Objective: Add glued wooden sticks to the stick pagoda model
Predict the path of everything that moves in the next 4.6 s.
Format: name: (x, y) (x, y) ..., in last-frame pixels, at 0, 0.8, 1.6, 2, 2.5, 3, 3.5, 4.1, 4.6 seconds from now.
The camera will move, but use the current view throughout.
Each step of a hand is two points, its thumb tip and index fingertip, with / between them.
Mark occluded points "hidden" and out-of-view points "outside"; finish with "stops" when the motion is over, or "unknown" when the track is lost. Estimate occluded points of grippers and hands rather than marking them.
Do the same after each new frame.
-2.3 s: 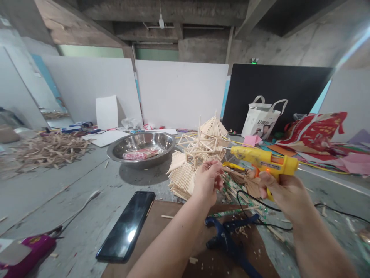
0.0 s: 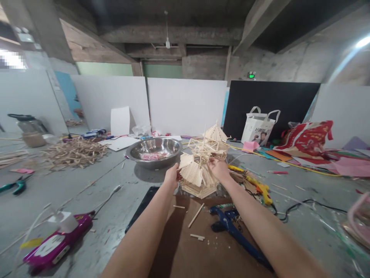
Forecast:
short wooden stick: (179, 207) (179, 207) (179, 207) (179, 207) (183, 202) (186, 198) (189, 193) (205, 157) (195, 173)
short wooden stick: (197, 236) (197, 236) (200, 214) (201, 203) (201, 188) (204, 213) (207, 238) stops
left hand: (179, 163)/(180, 167) (185, 174)/(189, 177) (177, 181)/(176, 180) (182, 184)/(180, 182) (201, 188)/(202, 186) (180, 208)/(184, 208) (188, 198)/(192, 200) (206, 152)/(206, 154) (198, 172)/(195, 177)
right hand: (208, 161)/(208, 160) (211, 159)/(209, 160) (196, 240)/(196, 237) (204, 207)/(203, 210) (207, 192)/(205, 191) (207, 214)/(204, 216) (201, 218)/(199, 219) (200, 220)/(198, 221) (203, 218)/(204, 218)

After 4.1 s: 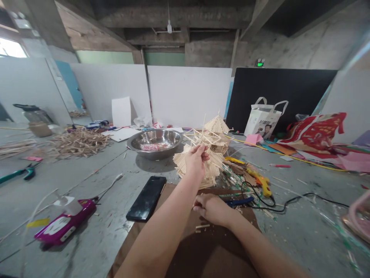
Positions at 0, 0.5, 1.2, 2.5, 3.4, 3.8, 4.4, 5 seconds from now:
short wooden stick: (203, 148) (193, 164) hidden hidden hidden hidden hidden hidden
thin wooden stick: hidden hidden hidden (279, 192) (215, 162) (218, 157) stops
left hand: (205, 144)/(204, 146) (195, 163)/(192, 168) (199, 200)/(195, 202) (191, 200)/(192, 202) (222, 167)/(221, 173) (204, 145)/(202, 148) (207, 144)/(206, 146) (207, 143)/(207, 146)
right hand: (197, 209)/(195, 210) (200, 207)/(201, 208) (258, 185)/(259, 189) (281, 193)/(279, 197) (217, 165)/(215, 164) (227, 161)/(224, 159) stops

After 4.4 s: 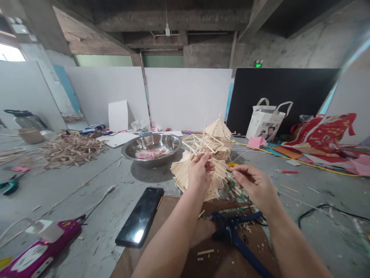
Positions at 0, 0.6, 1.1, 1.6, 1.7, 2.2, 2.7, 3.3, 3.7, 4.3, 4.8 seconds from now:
medium wooden stick: (201, 215) (201, 215) (201, 215) (201, 215) (201, 215) (201, 215) (201, 215) (201, 215) (201, 215) (202, 220) (206, 221)
left hand: (209, 153)/(209, 155) (210, 152)/(209, 154) (210, 152)/(209, 154) (209, 152)/(208, 154) (210, 152)/(208, 154) (209, 152)/(208, 154) (209, 153)/(208, 156) (200, 206)/(199, 208) (192, 219)/(193, 220) (199, 228)/(198, 222) (203, 225)/(205, 225)
right hand: (234, 173)/(230, 172) (234, 174)/(230, 173) (234, 174)/(230, 174) (234, 175)/(230, 175) (234, 175)/(230, 175) (234, 176)/(230, 175) (235, 176)/(230, 175) (214, 215)/(213, 216) (219, 241)/(218, 240) (213, 245)/(213, 246) (216, 222)/(214, 224)

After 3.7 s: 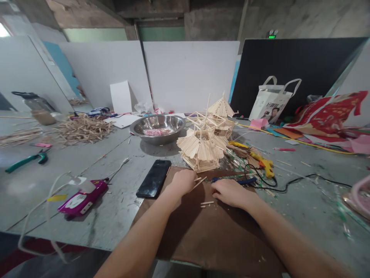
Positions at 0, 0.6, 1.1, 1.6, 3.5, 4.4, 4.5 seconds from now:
medium wooden stick: (199, 183) (202, 181) (205, 180) (208, 174) (205, 179) hidden hidden
left hand: (194, 181)/(195, 182) (199, 187)/(198, 184) (203, 183)/(204, 184) (211, 179)/(210, 181) (201, 183)/(200, 185) (210, 185)/(208, 187) (210, 186)/(208, 188)
right hand: (215, 195)/(215, 195) (211, 197)/(211, 199) (214, 182)/(212, 184) (211, 188)/(210, 191) (257, 168)/(257, 168) (241, 173)/(240, 174) (243, 171)/(242, 173)

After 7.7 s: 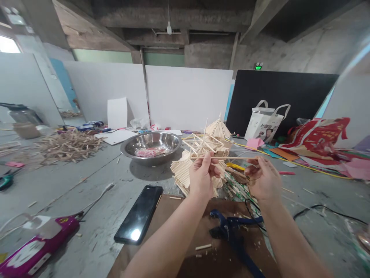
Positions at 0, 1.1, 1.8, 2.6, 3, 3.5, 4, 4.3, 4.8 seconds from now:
long wooden stick: (232, 158) (236, 158) (230, 157) (230, 156) (230, 155) (230, 155) (243, 163) (260, 182) hidden
left hand: (210, 154)/(213, 155) (210, 159)/(211, 161) (204, 153)/(207, 153) (204, 152)/(205, 153) (204, 152)/(205, 153) (204, 152)/(206, 153) (219, 163)/(219, 174) (229, 182)/(231, 180) (217, 218)/(219, 215)
right hand: (259, 159)/(256, 159) (239, 157)/(239, 158) (231, 156)/(231, 156) (213, 168)/(212, 170) (217, 157)/(216, 154) (216, 156)/(215, 155) (223, 161)/(222, 161) (236, 180)/(232, 178) (226, 214)/(222, 212)

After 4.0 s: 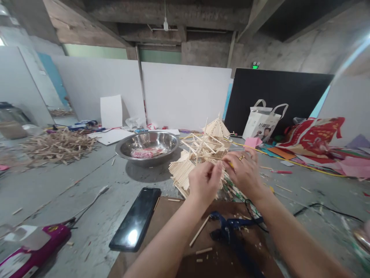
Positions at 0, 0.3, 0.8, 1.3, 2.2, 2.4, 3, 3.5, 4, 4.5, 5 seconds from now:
blue cutting pliers: (227, 230) (227, 230) (227, 230) (227, 230) (235, 221) (241, 201) (234, 203) (229, 211) stops
long wooden stick: (246, 164) (262, 184) hidden hidden (224, 182) (223, 177) (246, 191) (246, 192) (248, 192) (245, 188) (243, 185)
left hand: (221, 165)/(221, 176) (231, 184)/(233, 182) (218, 221)/(220, 217) (219, 223)/(215, 218) (209, 206)/(209, 214) (206, 205)/(207, 213) (218, 218)/(219, 221) (219, 220)/(224, 216) (221, 218)/(225, 218) (222, 218)/(223, 218) (219, 217)/(219, 215)
right hand: (225, 162)/(224, 162) (238, 182)/(233, 179) (227, 217)/(223, 214) (227, 221)/(221, 212) (250, 238)/(238, 214) (247, 218)/(241, 196) (237, 222)/(233, 200) (235, 230)/(229, 206) (234, 229)/(229, 210) (234, 229)/(229, 215) (233, 227)/(230, 218)

